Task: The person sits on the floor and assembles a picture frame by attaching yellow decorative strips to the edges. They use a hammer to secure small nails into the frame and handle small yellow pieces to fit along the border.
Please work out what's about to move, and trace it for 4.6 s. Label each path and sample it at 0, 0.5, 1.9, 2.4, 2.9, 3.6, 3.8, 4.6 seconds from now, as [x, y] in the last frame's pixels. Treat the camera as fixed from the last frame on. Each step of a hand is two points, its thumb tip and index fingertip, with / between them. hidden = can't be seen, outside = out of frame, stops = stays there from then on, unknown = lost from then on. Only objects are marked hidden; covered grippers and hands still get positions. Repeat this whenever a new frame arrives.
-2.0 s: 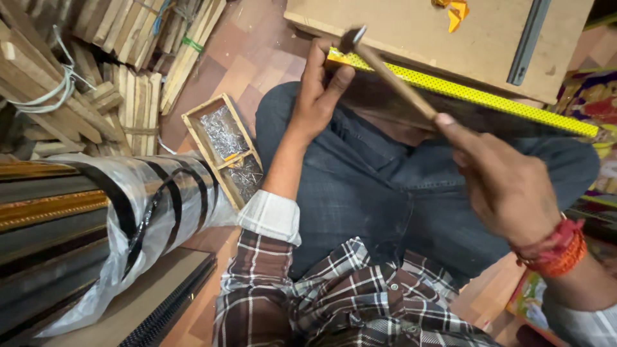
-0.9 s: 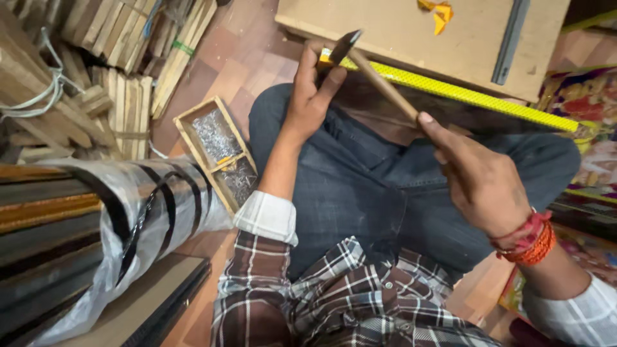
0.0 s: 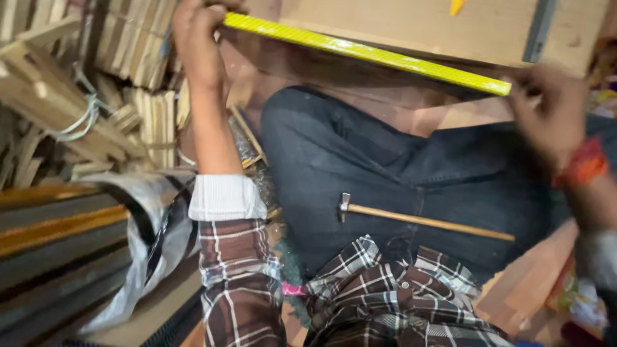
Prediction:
picture frame with yellow dotted border: [366, 63] [364, 50] [347, 60] [344, 51] [341, 53] [348, 53] [352, 54] [358, 61]
small golden corner piece: [456, 7] [459, 17] [506, 67] [500, 76] [490, 83] [509, 86] [510, 86] [510, 97]
left hand: [216, 11]/[228, 5] [477, 83]/[494, 54] [478, 78]/[492, 56] [459, 85]/[493, 58] [452, 82]/[481, 66] [237, 86]/[225, 79] [245, 137]/[243, 129] [236, 109]/[236, 99]
right hand: [497, 91]/[497, 82] [475, 28]/[474, 20] [499, 71]/[510, 63] [489, 81]/[504, 67] [485, 84]/[499, 76] [493, 91]/[508, 89] [494, 93]/[507, 91] [501, 101]/[505, 103]

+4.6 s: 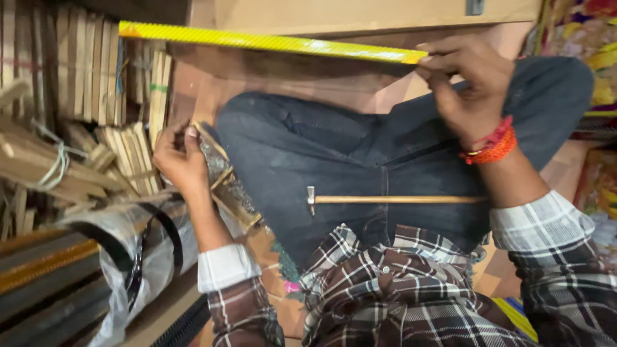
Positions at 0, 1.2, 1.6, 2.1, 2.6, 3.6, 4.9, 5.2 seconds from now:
picture frame with yellow dotted border: [280, 56] [288, 59] [284, 60] [285, 56] [282, 55] [275, 57] [410, 64] [407, 80]
small hammer with wooden handle: [390, 200] [407, 198] [492, 126] [558, 131] [467, 115] [470, 115] [565, 82] [365, 109]
left hand: [191, 126]/[188, 117] [406, 79]/[409, 71] [410, 73]/[408, 63] [410, 78]/[407, 55] [403, 75]/[403, 36] [403, 77]/[401, 42] [275, 36]/[263, 17] [287, 75]/[278, 51]
right hand: [430, 63]/[431, 65] [435, 222]/[424, 198] [518, 193]/[518, 157] [548, 184]/[570, 169] [490, 186]/[484, 153] [499, 187]/[490, 149] [525, 182]/[576, 124] [450, 184]/[438, 144]

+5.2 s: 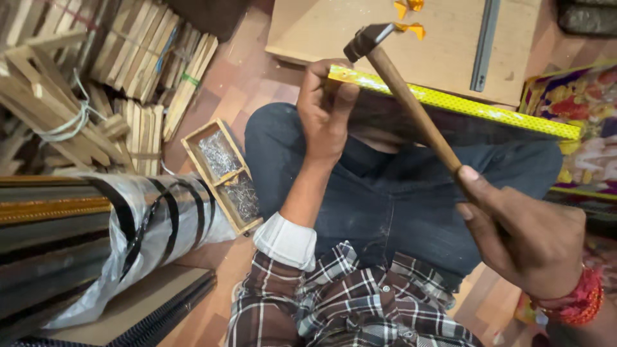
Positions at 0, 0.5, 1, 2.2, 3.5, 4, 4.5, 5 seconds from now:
picture frame with yellow dotted border: [448, 114] [443, 111] [382, 106] [365, 105] [427, 117] [473, 126] [456, 119] [452, 115]
small hammer with wooden handle: [424, 123] [410, 113] [380, 77] hidden [373, 44] [390, 26] [436, 89] [429, 119]
left hand: [351, 88]/[342, 69] [356, 85]/[349, 71] [360, 60]/[360, 70] [219, 144]/[220, 138] [268, 105]/[265, 99] [341, 93]/[337, 89] [342, 85]/[339, 78] [346, 78]/[344, 71]
right hand: [469, 207]/[468, 168] [474, 201]/[479, 163] [384, 111]/[398, 89] [392, 101]/[385, 86] [375, 95]/[380, 89] [357, 92]/[371, 82] [469, 191]/[475, 148] [485, 208]/[484, 168]

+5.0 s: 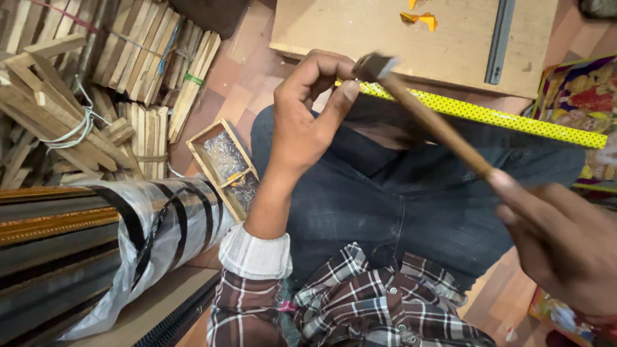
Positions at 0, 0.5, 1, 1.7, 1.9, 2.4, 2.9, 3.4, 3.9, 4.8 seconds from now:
picture frame with yellow dotted border: [468, 122] [466, 121] [455, 118] [457, 120] [457, 118] [457, 115] [459, 113] [362, 78] [325, 78] [345, 55]
small hammer with wooden handle: [445, 135] [558, 125] [467, 121] [582, 152] [467, 126] [440, 134] [443, 131] [399, 224] [418, 237] [418, 237]
small golden corner piece: [428, 20] [428, 20] [428, 20] [428, 20] [428, 20] [428, 20] [428, 20] [428, 20] [437, 17] [459, 17]
left hand: [354, 84]/[352, 77] [366, 96]/[355, 76] [362, 98]/[349, 77] [364, 96]/[350, 75] [363, 99]/[349, 76] [362, 98]/[350, 76] [364, 97]/[349, 76] [258, 31]/[245, 19] [411, 94]/[415, 74] [442, 83]/[471, 51]
right hand: [500, 215]/[500, 175] [526, 223]/[525, 177] [531, 206]/[522, 167] [508, 211]/[505, 170] [509, 208]/[502, 167] [498, 211]/[495, 173] [498, 203]/[492, 166] [452, 256]/[436, 232] [431, 44]/[430, 13] [454, 15]/outside

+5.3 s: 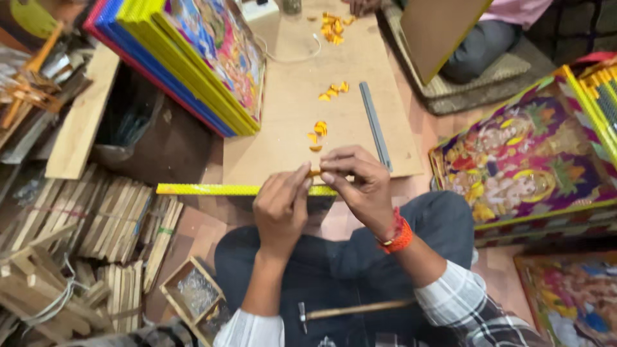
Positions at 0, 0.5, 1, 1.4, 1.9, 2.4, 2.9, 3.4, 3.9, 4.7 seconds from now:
picture frame with yellow dotted border: [249, 198] [241, 200] [238, 196] [236, 196] [243, 194] [248, 194] [250, 193] [251, 193] [241, 193] [250, 195]
small golden corner piece: [314, 173] [307, 171] [310, 181] [309, 185] [323, 187] [321, 176] [319, 175] [319, 177] [320, 184] [335, 177]
left hand: [307, 181]/[308, 164] [304, 177]/[305, 159] [295, 189]/[310, 170] [293, 190]/[308, 173] [303, 180]/[311, 161] [194, 279]/[190, 276] [203, 285]/[203, 280] [194, 290]/[189, 290] [307, 188]/[306, 182] [329, 186]/[322, 180]
right hand: [324, 175]/[323, 165] [319, 172]/[322, 165] [322, 184]/[325, 176] [321, 185]/[326, 177] [338, 192]/[344, 184] [327, 181]/[332, 176] [332, 177]/[336, 174] [334, 179]/[336, 175] [328, 189]/[332, 185] [334, 188]/[336, 183]

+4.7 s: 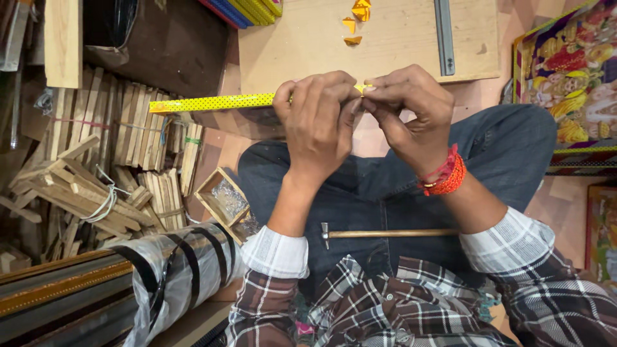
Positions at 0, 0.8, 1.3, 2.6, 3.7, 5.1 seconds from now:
small hammer with wooden handle: [388, 233] [388, 233] [388, 233] [388, 233] [467, 126] [466, 103]
small golden corner piece: [363, 90] [357, 96] [355, 99] [364, 101] hidden hidden
left hand: [359, 97]/[349, 90] [341, 98]/[337, 88] [333, 101]/[330, 99] [358, 106]/[352, 99] [358, 103]/[353, 95] [358, 106]/[340, 66]
right hand: [367, 99]/[371, 93] [360, 104]/[367, 98] [361, 107]/[368, 103] [375, 113]/[373, 103] [504, 178]/[488, 144] [512, 170]/[502, 128]

